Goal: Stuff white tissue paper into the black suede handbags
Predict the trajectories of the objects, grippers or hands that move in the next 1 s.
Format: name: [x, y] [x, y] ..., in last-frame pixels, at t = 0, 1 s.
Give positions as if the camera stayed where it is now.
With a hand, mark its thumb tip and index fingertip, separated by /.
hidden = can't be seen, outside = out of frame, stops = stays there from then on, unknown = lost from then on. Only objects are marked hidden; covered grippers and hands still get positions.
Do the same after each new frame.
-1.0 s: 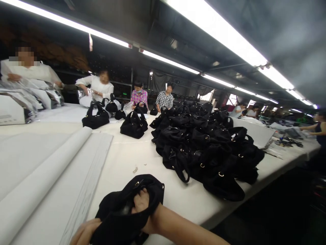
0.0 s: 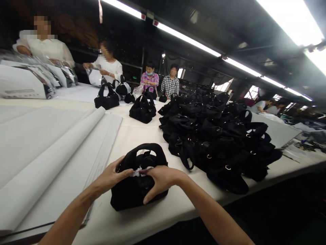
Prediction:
left hand: [134, 167]/[134, 156] [122, 171]/[123, 170]
right hand: [145, 197]/[138, 174] [139, 176]/[127, 179]

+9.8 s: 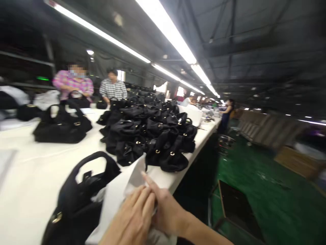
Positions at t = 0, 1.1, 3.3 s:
black suede handbag: [79, 208] hidden outside
white tissue paper sheet: [125, 201] [108, 178] [117, 223]
right hand: [146, 215]/[146, 175] [120, 182]/[107, 167] outside

